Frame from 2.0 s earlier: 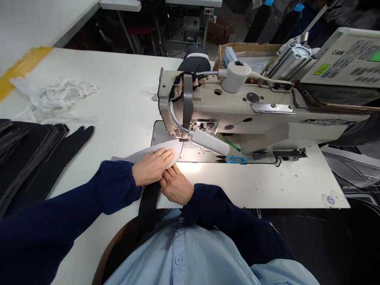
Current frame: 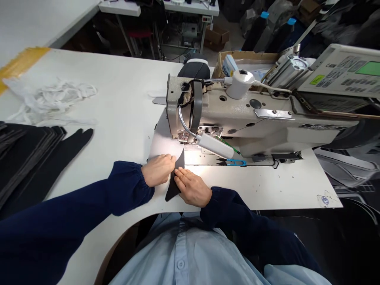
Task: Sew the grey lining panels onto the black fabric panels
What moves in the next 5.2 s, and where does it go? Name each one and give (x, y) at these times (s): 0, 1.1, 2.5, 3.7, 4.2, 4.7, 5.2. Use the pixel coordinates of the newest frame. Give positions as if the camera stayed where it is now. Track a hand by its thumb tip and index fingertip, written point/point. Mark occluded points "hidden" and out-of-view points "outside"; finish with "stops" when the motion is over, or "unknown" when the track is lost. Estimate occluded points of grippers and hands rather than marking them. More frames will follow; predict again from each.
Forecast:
black fabric panel: (175, 180) hidden (175, 144) (137, 202) (163, 159) (139, 191) (141, 192)
curved grey lining panel: (163, 142) (161, 127) (159, 109) (134, 236) (129, 232) (123, 227) (125, 226)
long grey lining panel: hidden hidden hidden hidden (128, 184) (152, 193) (155, 192)
left hand: (164, 168)/(171, 167) (174, 161)/(176, 167) (162, 135)/(172, 126) (4, 173)/(3, 176) (129, 172)/(143, 152) (165, 162)/(166, 161) (169, 160)/(170, 159)
right hand: (177, 189)/(172, 178) (170, 182)/(169, 173) (168, 164)/(169, 153) (163, 192)/(153, 193) (158, 188)/(150, 182) (160, 190)/(158, 185) (161, 190)/(154, 185)

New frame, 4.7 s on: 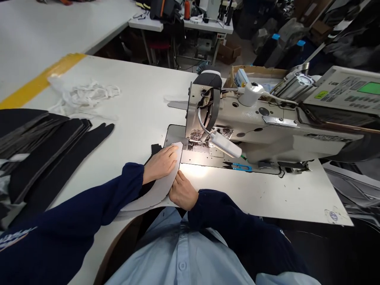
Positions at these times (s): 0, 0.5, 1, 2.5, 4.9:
black fabric panel: (148, 184) (150, 185) (156, 183) (164, 148) (163, 122)
curved grey lining panel: (132, 214) (134, 214) (140, 211) hidden hidden
long grey lining panel: (160, 187) (163, 186) (169, 185) (180, 170) (171, 106)
left hand: (175, 159)/(175, 159) (178, 158)/(179, 157) (186, 158)/(185, 157) (178, 167)/(185, 163) unknown
right hand: (168, 185)/(166, 180) (169, 185)/(163, 180) (175, 184)/(169, 178) (178, 186)/(178, 189) (179, 164)/(178, 158)

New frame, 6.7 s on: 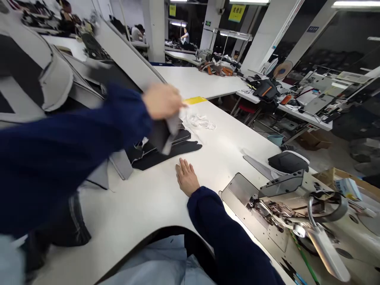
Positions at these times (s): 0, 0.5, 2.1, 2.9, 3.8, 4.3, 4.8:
black fabric panel: hidden (167, 153) (224, 236) (193, 215) (184, 213) (186, 216) (197, 220)
curved grey lining panel: hidden hidden (195, 162) (214, 160) (223, 184) (225, 185) (231, 188)
narrow black fabric strip: hidden hidden (233, 190) (240, 193) stops
left hand: (184, 108)/(174, 110) (158, 119)/(156, 113) (196, 184)/(201, 181) (212, 170)/(212, 162) (233, 204)/(241, 206) (239, 206)/(246, 208) (229, 206)/(239, 210)
right hand: (178, 174)/(177, 166) (175, 155)/(172, 153) (221, 252)/(216, 232) (209, 210)/(211, 194) (217, 207)/(214, 203) (218, 210)/(214, 203) (219, 211)/(218, 201)

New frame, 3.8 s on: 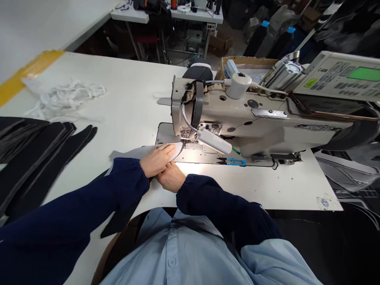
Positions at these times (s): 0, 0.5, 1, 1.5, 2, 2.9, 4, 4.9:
black fabric panel: (126, 212) (129, 213) (143, 204) (155, 200) (167, 197) (168, 185) (180, 171) (181, 152)
curved grey lining panel: (145, 152) (147, 151) (156, 148) (153, 152) (154, 150) (160, 144) (167, 137) (165, 120)
left hand: (166, 160)/(177, 153) (171, 157)/(181, 151) (164, 164)/(177, 158) (168, 162)/(177, 155) (177, 154)/(180, 144) (165, 157)/(169, 158) (168, 168)/(181, 163) (177, 152)/(180, 155)
right hand: (158, 174)/(156, 172) (160, 175)/(156, 171) (160, 176)/(156, 168) (164, 180)/(163, 174) (176, 181)/(174, 174) (175, 185)/(171, 173) (168, 193)/(166, 186) (169, 172)/(168, 162)

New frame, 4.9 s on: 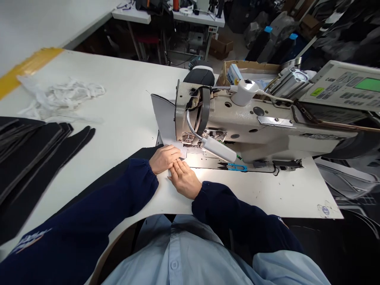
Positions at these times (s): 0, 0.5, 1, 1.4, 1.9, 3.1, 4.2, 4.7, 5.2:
black fabric panel: (182, 156) (182, 146) (177, 142) (177, 147) (162, 172) (133, 196) (143, 187) (150, 188) (156, 162)
curved grey lining panel: (166, 123) (166, 112) (164, 110) (161, 114) hidden hidden hidden hidden (131, 230)
long grey lining panel: hidden hidden hidden hidden hidden (147, 198) (154, 190) (160, 190) (170, 186)
left hand: (178, 156)/(180, 159) (178, 144)/(179, 147) (168, 138)/(178, 134) (161, 120)/(166, 123) (148, 180)/(149, 181) (143, 178)/(160, 164) (169, 161)/(175, 154) (176, 161)/(182, 156) (155, 201)/(174, 190)
right hand: (169, 176)/(168, 166) (168, 164)/(170, 153) (170, 165)/(170, 155) (171, 164)/(170, 155) (160, 188)/(148, 186) (158, 186)/(156, 188) (165, 187)/(164, 190) (172, 187)/(172, 190) (169, 209)/(169, 211)

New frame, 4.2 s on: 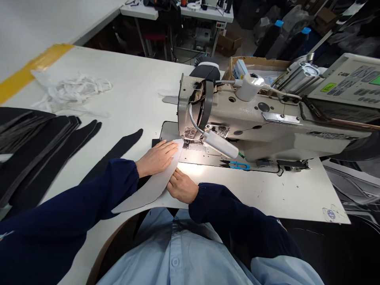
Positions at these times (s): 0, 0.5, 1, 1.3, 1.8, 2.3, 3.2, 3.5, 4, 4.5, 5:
black fabric panel: (145, 180) (152, 181) (159, 157) (160, 153) (163, 140) (165, 133) (164, 124) (164, 120) (158, 115) (153, 120) (153, 120)
curved grey lining panel: hidden hidden (132, 220) (138, 215) hidden hidden hidden hidden hidden hidden hidden
long grey lining panel: (156, 184) (161, 184) (171, 181) (173, 179) (177, 165) (180, 150) (179, 137) (173, 105) (167, 98) (155, 107) (157, 109)
left hand: (171, 156)/(177, 150) (178, 157)/(184, 152) (156, 194)/(175, 185) (163, 183)/(178, 177) (173, 163)/(182, 159) (172, 162)/(183, 158) (177, 153)/(179, 154) (182, 154)/(178, 155) (182, 151)/(182, 151) (183, 146)/(181, 145) (170, 151)/(181, 147)
right hand: (167, 181)/(166, 185) (173, 182)/(173, 185) (169, 203)/(170, 205) (170, 202)/(170, 205) (175, 182)/(175, 185) (178, 167)/(178, 170) (175, 168)/(173, 164) (171, 174)/(171, 166) (176, 164)/(172, 159) (179, 160)/(175, 151) (178, 160)/(175, 152)

